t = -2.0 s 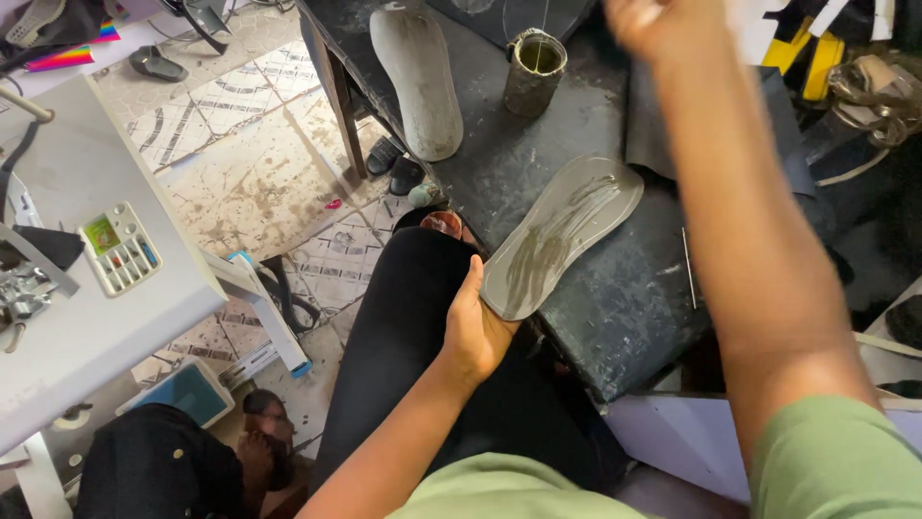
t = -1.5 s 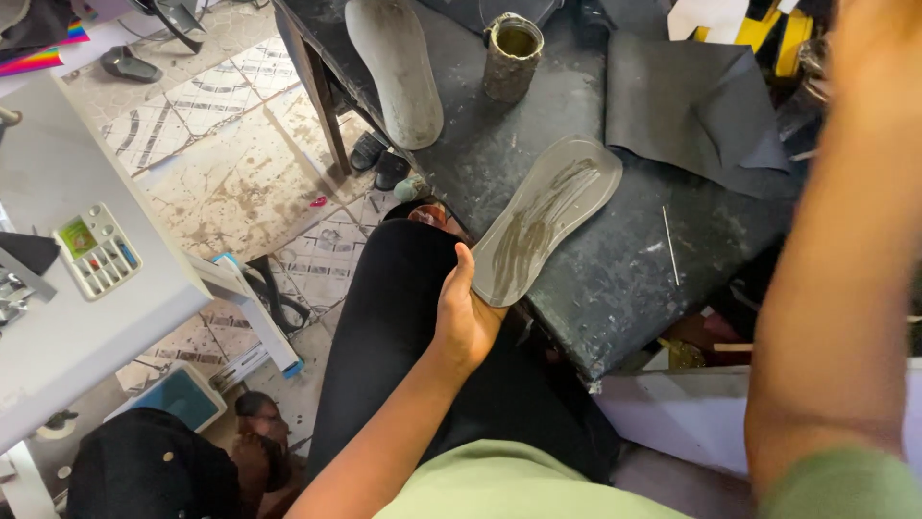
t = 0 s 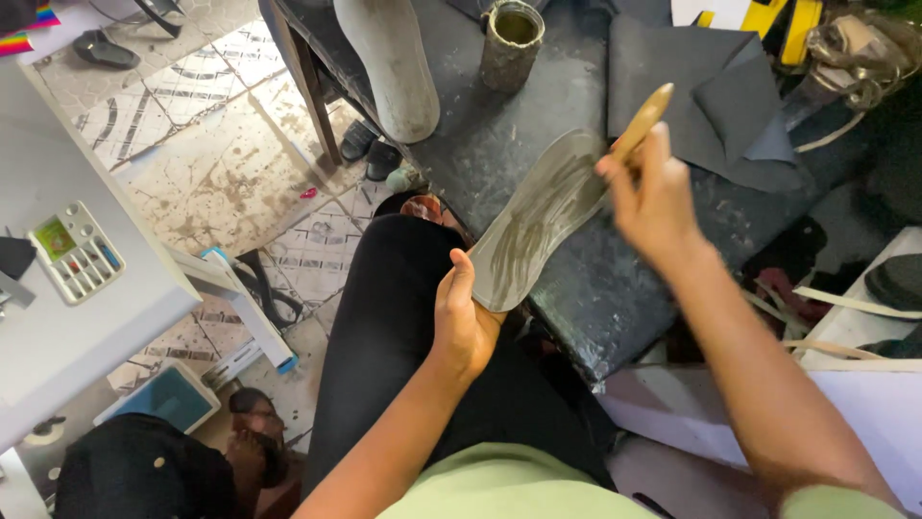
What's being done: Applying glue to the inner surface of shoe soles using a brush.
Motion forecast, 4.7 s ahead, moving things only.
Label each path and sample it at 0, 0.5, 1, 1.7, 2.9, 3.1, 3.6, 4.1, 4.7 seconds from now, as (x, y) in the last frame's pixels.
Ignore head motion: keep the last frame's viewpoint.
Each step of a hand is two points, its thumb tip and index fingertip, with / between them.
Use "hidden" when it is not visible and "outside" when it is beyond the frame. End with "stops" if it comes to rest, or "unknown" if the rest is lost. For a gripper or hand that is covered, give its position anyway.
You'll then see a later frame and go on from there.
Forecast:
wooden-handled glue brush: (625, 144) (566, 227) (652, 150) (648, 149) (651, 111) (606, 129) (574, 122) (537, 192) (526, 265)
right hand: (598, 165)/(623, 148) (560, 222)/(582, 194) (615, 178)/(639, 158) (626, 165)/(653, 144) (612, 131)/(635, 115) (589, 134)/(613, 109) (579, 123)/(600, 89) (526, 206)/(538, 182) (522, 259)/(538, 236)

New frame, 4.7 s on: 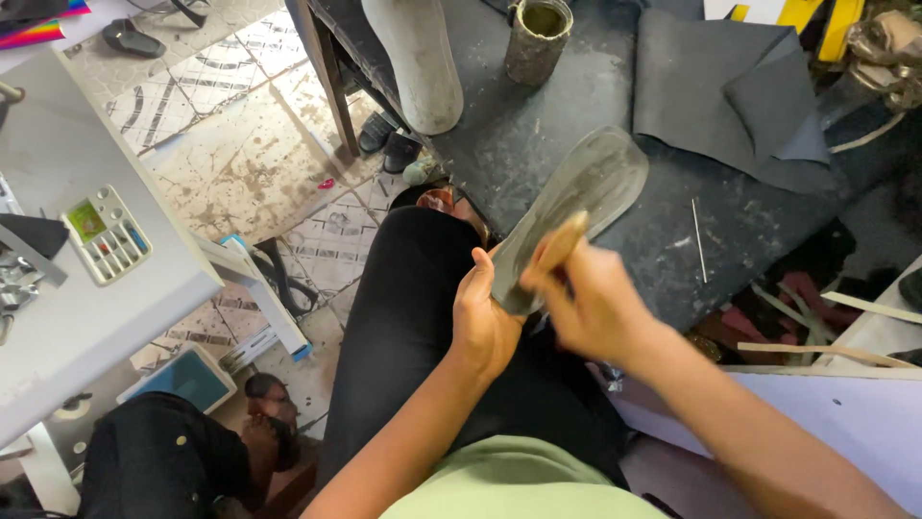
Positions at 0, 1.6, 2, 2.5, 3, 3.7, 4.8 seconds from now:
wooden-handled glue brush: (547, 259) (571, 226) (571, 202) hidden hidden outside outside
right hand: (544, 253)/(561, 230) (546, 234)/(559, 224) (548, 213)/(566, 197) (697, 3)/outside unknown

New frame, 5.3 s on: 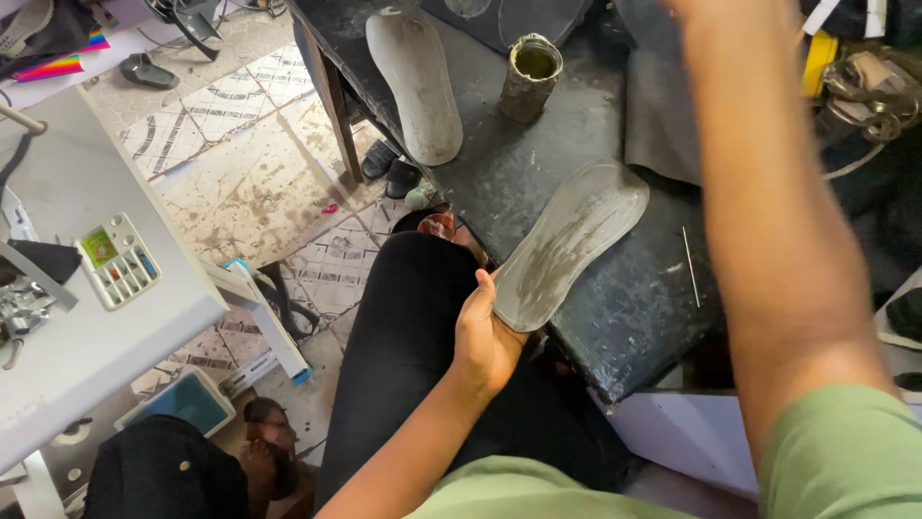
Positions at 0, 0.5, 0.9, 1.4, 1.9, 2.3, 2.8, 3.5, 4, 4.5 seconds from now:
gray glue-streaked shoe sole: (569, 242) (555, 251) (554, 268) (554, 272) (546, 275) (549, 275) (547, 276) (552, 268) (559, 271) (561, 270)
wooden-handled glue brush: (625, 71) (660, 118) (691, 159) (659, 154) (620, 144) (621, 142) (539, 197) (518, 251) (681, 145) (688, 175)
left hand: (477, 268)/(528, 254) (462, 273)/(513, 259) (473, 304)/(511, 284) (473, 304)/(515, 287) (470, 306)/(511, 288) (468, 305)/(509, 287) (471, 307)/(509, 288) (473, 306)/(503, 295) (480, 309)/(509, 294) (484, 311)/(511, 298)

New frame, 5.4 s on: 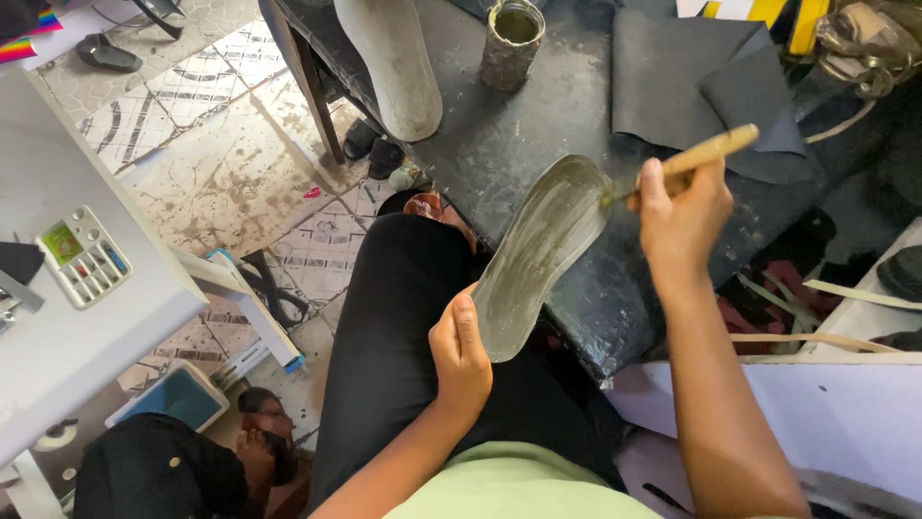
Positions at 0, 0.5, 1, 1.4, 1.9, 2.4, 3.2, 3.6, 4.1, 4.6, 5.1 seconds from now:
wooden-handled glue brush: (677, 164) (636, 138) (644, 153) (638, 178) (645, 180) (586, 238) (558, 264) (547, 256) (594, 173) (606, 140) (502, 197)
left hand: (462, 302)/(490, 286) (461, 301)/(488, 286) (455, 300)/(484, 285) (454, 299)/(483, 287) (454, 295)/(484, 289) (451, 293)/(482, 288) (457, 296)/(486, 286) (459, 295)/(489, 289) (462, 289)/(490, 302) (462, 290)/(482, 315) (459, 290)/(480, 313)
right hand: (650, 163)/(668, 162) (623, 156)/(628, 142) (628, 168)/(632, 153) (618, 197)/(627, 182) (619, 195)/(637, 180) (575, 235)/(592, 222) (558, 255)/(563, 245) (553, 246)/(559, 241) (577, 182)/(587, 177) (588, 147)/(601, 148) (513, 200)/(521, 191)

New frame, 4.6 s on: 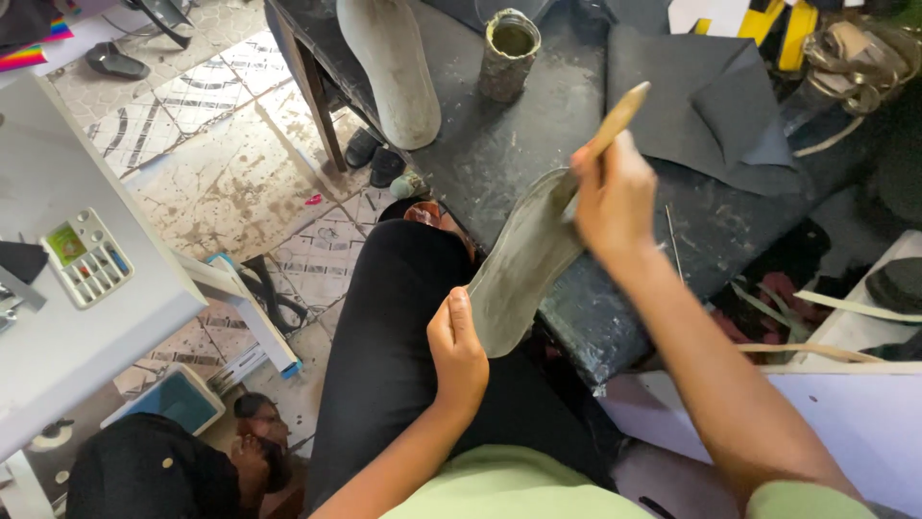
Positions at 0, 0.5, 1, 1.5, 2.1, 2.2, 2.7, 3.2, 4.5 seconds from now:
gray glue-streaked shoe sole: (533, 258) (531, 254) (522, 256) (527, 255) (525, 253) (527, 255) (526, 256) (552, 181) (546, 165)
wooden-handled glue brush: (599, 143) (496, 198) (548, 145) (560, 133) (556, 124) (547, 133) (547, 167) (794, 112) (512, 1)
left hand: (457, 289)/(477, 315) (454, 289)/(475, 312) (456, 292)/(472, 320) (459, 290)/(473, 322) (459, 291)/(481, 305) (460, 290)/(481, 305) (454, 289)/(479, 310) (485, 210)/(512, 212) (557, 267)/(497, 198)
right hand: (582, 149)/(595, 150) (507, 201)/(515, 192) (541, 150)/(555, 145) (536, 158)/(548, 153) (549, 145)/(554, 138) (540, 147)/(550, 140) (541, 193)/(535, 186) (774, 107)/(769, 104) (495, 10)/(519, 11)

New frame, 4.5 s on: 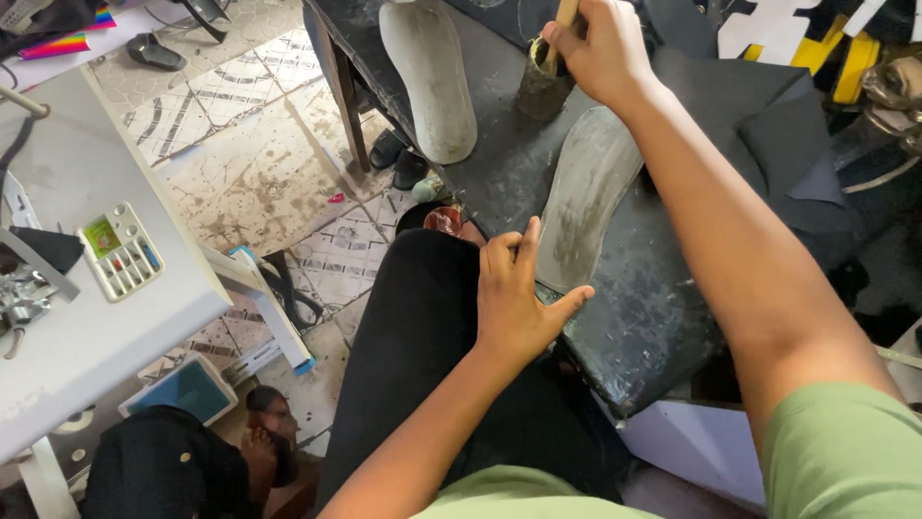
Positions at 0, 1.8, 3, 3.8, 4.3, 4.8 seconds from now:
wooden-handled glue brush: (563, 23) (706, 55) (552, 205) (546, 198) (540, 251) (536, 243)
left hand: (588, 296)/(533, 220) (553, 300)/(527, 239) (551, 281)/(502, 233) stops
right hand: (545, 31)/(569, 33) (737, 78)/(768, 46) (547, 212)/(567, 187) (535, 216)/(555, 194) (549, 261)/(552, 242) (547, 270)/(554, 243)

